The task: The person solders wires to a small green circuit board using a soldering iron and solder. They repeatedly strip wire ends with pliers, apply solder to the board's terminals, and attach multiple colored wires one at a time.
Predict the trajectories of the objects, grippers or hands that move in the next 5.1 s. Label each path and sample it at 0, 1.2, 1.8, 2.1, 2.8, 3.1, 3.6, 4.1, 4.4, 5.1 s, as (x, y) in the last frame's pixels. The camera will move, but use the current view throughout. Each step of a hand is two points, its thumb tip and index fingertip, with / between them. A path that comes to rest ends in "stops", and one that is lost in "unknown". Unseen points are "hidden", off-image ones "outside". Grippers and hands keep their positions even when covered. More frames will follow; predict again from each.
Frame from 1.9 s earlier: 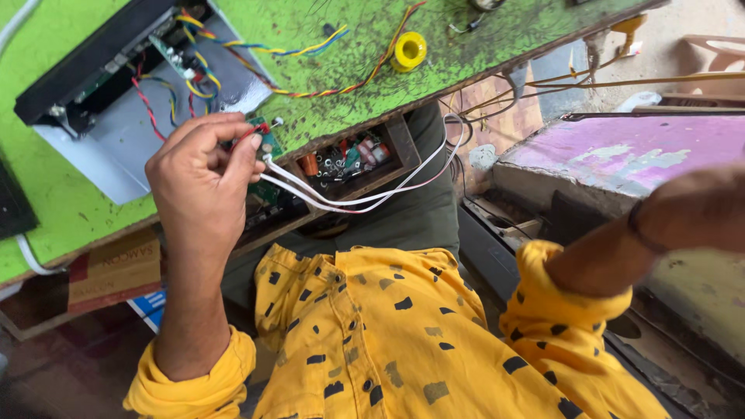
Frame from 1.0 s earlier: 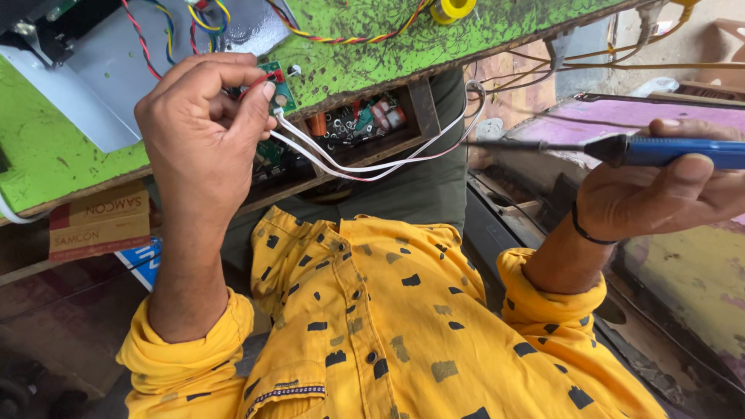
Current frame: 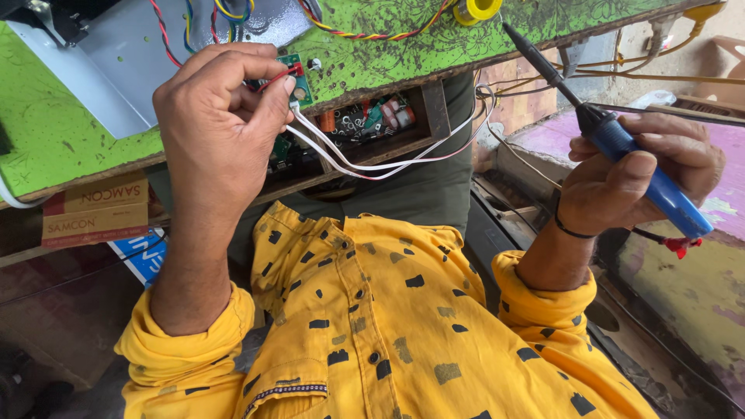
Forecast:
blue soldering iron: (610, 135) (479, 197) (655, 123) (620, 58) (651, 49) (520, 164) (564, 170) (580, 183) (610, 203) (564, 178)
red and black twisted wire: (163, 35) (165, 43) (164, 38) (160, 31) (155, 69) (155, 69) (155, 69) (155, 69) (155, 69) (147, 53)
left hand: (285, 77)/(282, 76) (283, 75)/(280, 69) (283, 78)/(276, 77) (286, 74)/(280, 73) (298, 99)/(253, 38) (393, 209)/(419, 146) (307, 163)/(312, 147) (271, 150)/(285, 139) (238, 173)/(206, 144) (280, 90)/(269, 74)
right hand: (643, 169)/(658, 138) (482, 225)/(522, 199) (632, 143)/(634, 149) (600, 20)/(602, 19) (549, 44)/(559, 60) (423, 182)/(435, 205) (463, 178)/(473, 197) (509, 215)/(506, 213) (589, 198)/(606, 208) (562, 214)/(580, 194)

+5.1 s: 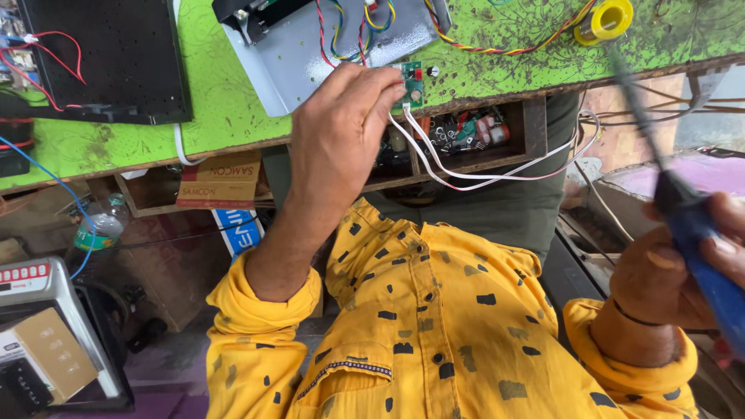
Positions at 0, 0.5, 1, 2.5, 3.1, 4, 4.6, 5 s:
blue soldering iron: (687, 215) (561, 202) (533, 192) (533, 184) (533, 188) (539, 197) (545, 203) (556, 216)
small green circuit board with white leads: (405, 86) (405, 89) (404, 90) (405, 92) (405, 91) (411, 83) (395, 93) (389, 96)
red and black twisted wire: (322, 49) (326, 36) (331, 35) (325, 37) (326, 36) (339, 36) (336, 34) (334, 14)
left hand: (401, 93)/(395, 78) (402, 85)/(400, 71) (401, 87)/(398, 73) (402, 87)/(400, 73) (403, 85)/(400, 71) (416, 88)/(404, 78) (398, 92)/(382, 88) (386, 90)/(374, 90)
right hand: (679, 254)/(706, 235) (562, 220)/(580, 203) (530, 212)/(554, 194) (528, 207)/(551, 190) (529, 212)/(556, 194) (533, 218)/(558, 200) (539, 226)/(562, 207) (542, 237)/(571, 222)

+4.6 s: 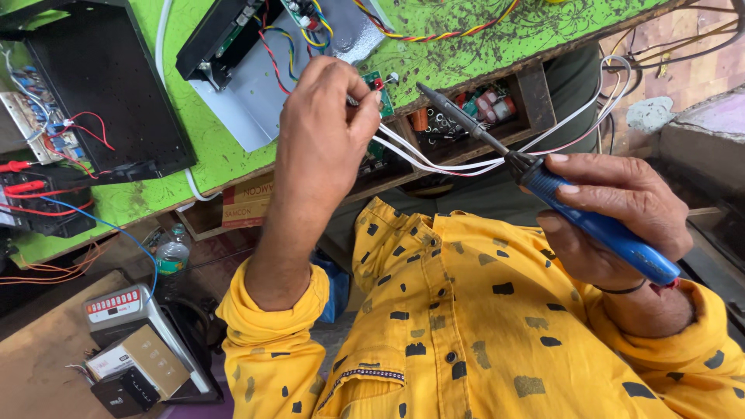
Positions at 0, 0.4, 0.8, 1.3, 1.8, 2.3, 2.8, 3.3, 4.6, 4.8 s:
blue soldering iron: (545, 184) (561, 196) (627, 221) outside outside outside outside (685, 182) (584, 151) (566, 137)
red and black twisted wire: (276, 70) (268, 52) (271, 61) (275, 57) (281, 60) (281, 62) (281, 62) (288, 64) (286, 74) (286, 74)
left hand: (374, 95)/(357, 96) (364, 95)/(352, 98) (359, 88)/(343, 92) (363, 90)/(356, 88) (364, 90)/(353, 94) (372, 81)/(359, 77) (370, 86)/(366, 84) (380, 88)/(374, 78) (371, 116)/(374, 81) (370, 113)/(374, 81)
right hand: (540, 209)/(564, 186) (548, 220)/(578, 200) (605, 229)/(645, 207) outside outside outside outside (689, 188)/(710, 180) (618, 141)/(639, 151) (594, 135)/(615, 131)

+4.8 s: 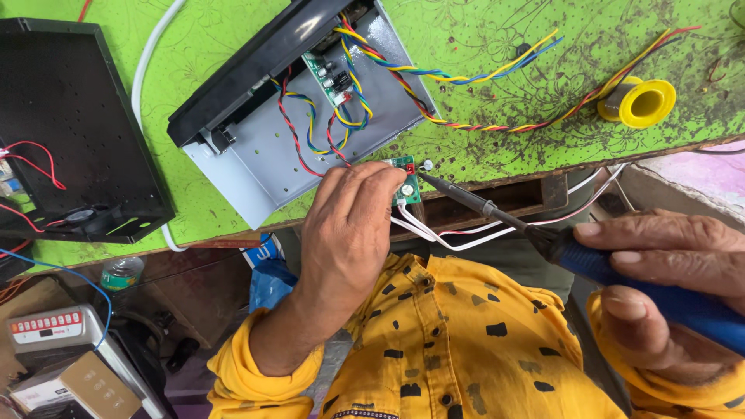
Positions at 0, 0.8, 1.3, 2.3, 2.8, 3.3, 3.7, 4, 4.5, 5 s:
blue soldering iron: (584, 256) (565, 252) (580, 256) (565, 245) (582, 256) outside hidden hidden hidden hidden
small green circuit board with white leads: (403, 182) (402, 180) (402, 179) (402, 178) (402, 178) (406, 196) (365, 232) stops
red and black twisted wire: (298, 149) (297, 148) (297, 149) (297, 147) (296, 146) (297, 150) (306, 177) stops
left hand: (386, 195)/(396, 170) (386, 197)/(398, 170) (386, 199)/(398, 170) (387, 199)/(397, 169) (385, 198)/(398, 168) (380, 187)/(389, 167) (345, 311)/(330, 289) outside (597, 315)/(612, 299) (527, 186)/(529, 169)
right hand: (616, 267)/(632, 260) (597, 269)/(615, 250) (644, 265)/(649, 266) (611, 254)/(629, 255) (649, 281)/(660, 275) outside outside outside (482, 202)/(495, 173) (456, 208)/(476, 168)

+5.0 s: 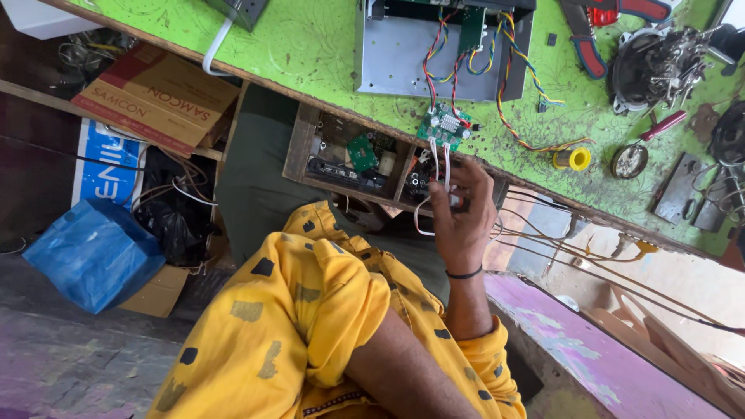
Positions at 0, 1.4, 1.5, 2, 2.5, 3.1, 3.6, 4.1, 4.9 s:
yellow and blue twisted wire: (530, 70) (530, 70) (530, 70) (530, 70) (530, 70) (530, 70) (530, 70) (530, 70) (491, 70)
left hand: (487, 184)/(495, 172) (533, 378)/(513, 355) (469, 354)/(452, 342) (380, 259)/(397, 241) (398, 257)/(412, 234) (393, 257)/(407, 237) (390, 234)/(402, 226) (425, 75)/(429, 29) outside
right hand: (434, 184)/(464, 160) (479, 169)/(491, 155) (493, 197)/(507, 184) (354, 264)/(351, 228) (368, 265)/(375, 256) (370, 270)/(356, 254) (382, 244)/(393, 242) (539, 91)/(541, 72) (412, 25)/(415, 29)

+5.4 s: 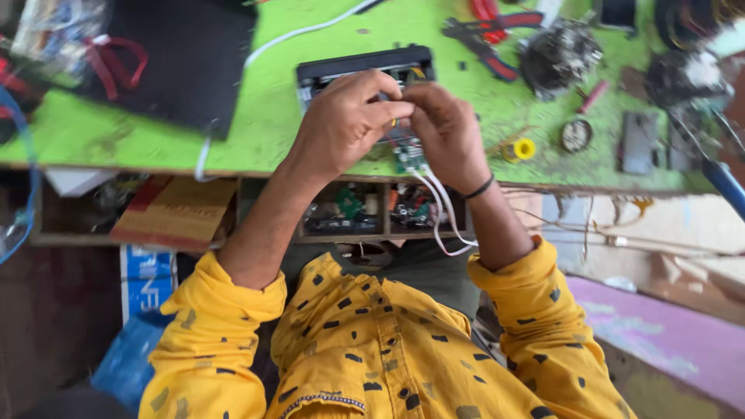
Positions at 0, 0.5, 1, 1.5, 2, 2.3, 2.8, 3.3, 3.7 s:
yellow and blue twisted wire: (399, 111) (447, 91) (464, 66) (463, 104) (463, 136) (462, 138) (467, 143) (466, 149) (467, 152)
red and grey handled wire stripper pliers: (489, 37) (486, 31) (484, 26) (499, 204) (477, 180) (475, 187) (478, 190) (476, 193) (476, 199)
left hand: (398, 120)/(412, 102) (487, 99)/(484, 81) (487, 69)/(485, 66) (475, 145)/(471, 140) (487, 139)/(481, 141) (480, 145)/(473, 146) (476, 147)/(470, 149) (472, 155)/(468, 152) (472, 160)/(468, 158)

